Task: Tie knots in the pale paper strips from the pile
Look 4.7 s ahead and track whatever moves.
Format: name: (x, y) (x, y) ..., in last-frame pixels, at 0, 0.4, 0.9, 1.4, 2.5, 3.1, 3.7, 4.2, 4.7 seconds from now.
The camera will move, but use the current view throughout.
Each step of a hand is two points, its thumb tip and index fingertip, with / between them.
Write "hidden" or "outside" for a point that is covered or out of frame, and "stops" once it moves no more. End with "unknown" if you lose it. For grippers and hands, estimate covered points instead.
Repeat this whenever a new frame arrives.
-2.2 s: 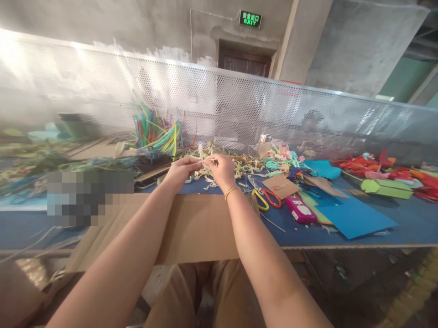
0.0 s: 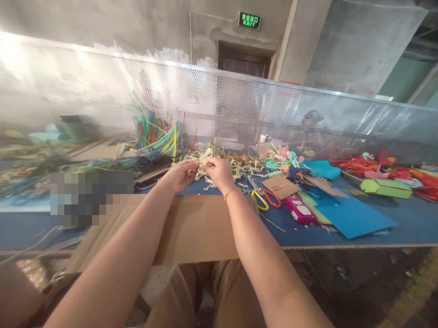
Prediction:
left hand: (200, 166)/(196, 163) (203, 166)/(202, 162) (205, 167)/(203, 156) (206, 162)/(204, 157) (202, 162)/(200, 159) (204, 166)/(198, 163) (206, 170)/(201, 166) stops

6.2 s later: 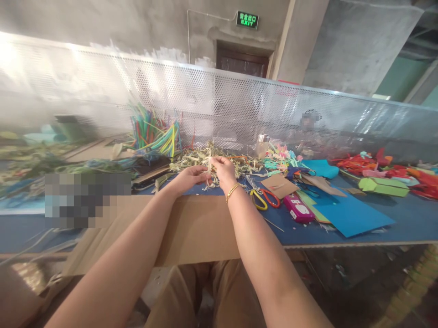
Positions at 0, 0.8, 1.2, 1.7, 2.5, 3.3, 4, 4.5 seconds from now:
pale paper strip: (209, 167) (201, 163) (201, 162) (203, 164) (209, 163) (207, 162) (197, 161) (196, 163)
left hand: (213, 176)/(213, 175) (207, 167)/(206, 168) (207, 168)/(206, 171) (212, 174)/(211, 164) (202, 167)/(199, 165) (207, 169)/(208, 168) (201, 165)/(200, 163) (200, 164)/(197, 163)
right hand: (211, 158)/(212, 160) (206, 161)/(207, 164) (210, 159)/(211, 160) (199, 171)/(202, 170) (210, 162)/(212, 166) (205, 161)/(215, 151) (194, 169)/(198, 175) (193, 178)/(197, 183)

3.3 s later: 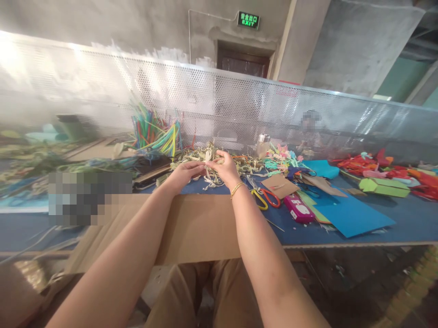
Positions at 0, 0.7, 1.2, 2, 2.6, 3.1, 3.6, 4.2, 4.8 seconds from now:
pale paper strip: (207, 161) (198, 161) (197, 162) (199, 163) (201, 162) (203, 168) (204, 165) (198, 159) (203, 165)
left hand: (207, 168)/(209, 168) (202, 165)/(201, 163) (201, 164)/(198, 162) (199, 161)/(199, 162) (203, 168)/(201, 167) (206, 173)/(205, 174) (205, 169)/(204, 170) (201, 164)/(200, 162) (207, 170)/(206, 171)
right hand: (205, 161)/(216, 151) (195, 168)/(199, 175) (193, 178)/(198, 183) (204, 161)/(203, 166) (211, 159)/(214, 159) (202, 164)/(203, 165) (207, 159)/(207, 159) (197, 168)/(201, 174) (204, 161)/(205, 164)

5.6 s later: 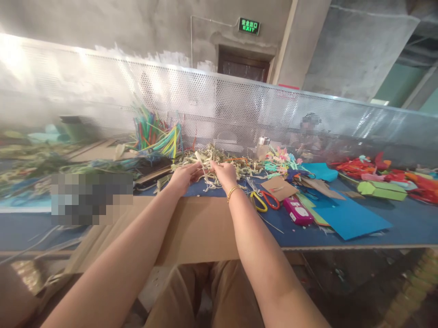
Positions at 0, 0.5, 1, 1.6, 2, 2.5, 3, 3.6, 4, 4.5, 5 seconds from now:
left hand: (204, 164)/(203, 167) (210, 170)/(206, 172) (205, 167)/(203, 165) (203, 165)/(203, 167) (206, 169)/(204, 172) (195, 162)/(195, 165) (199, 164)/(200, 164) (202, 165)/(199, 164) stops
right hand: (212, 161)/(213, 171) (212, 162)/(212, 170) (204, 167)/(206, 174) (204, 171)/(205, 174) (203, 171)/(204, 177) (213, 169)/(213, 173) (198, 168)/(199, 171) (193, 171)/(198, 178) (200, 168)/(200, 174) (200, 169)/(198, 175) (202, 168)/(202, 170)

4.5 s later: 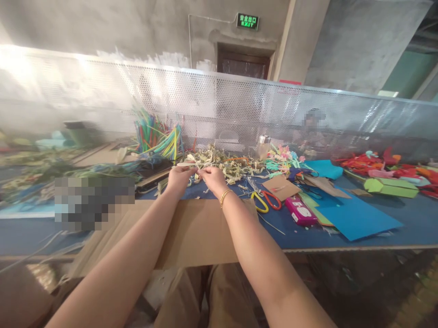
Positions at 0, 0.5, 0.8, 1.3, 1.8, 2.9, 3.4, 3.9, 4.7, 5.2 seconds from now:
right hand: (198, 170)/(197, 176) (201, 170)/(200, 171) (205, 169)/(204, 172) (205, 168)/(205, 173) (205, 169)/(204, 172) (202, 168)/(202, 169) (203, 168)/(204, 169) (203, 167)/(203, 168) (204, 170)/(197, 171) (201, 165)/(202, 167)

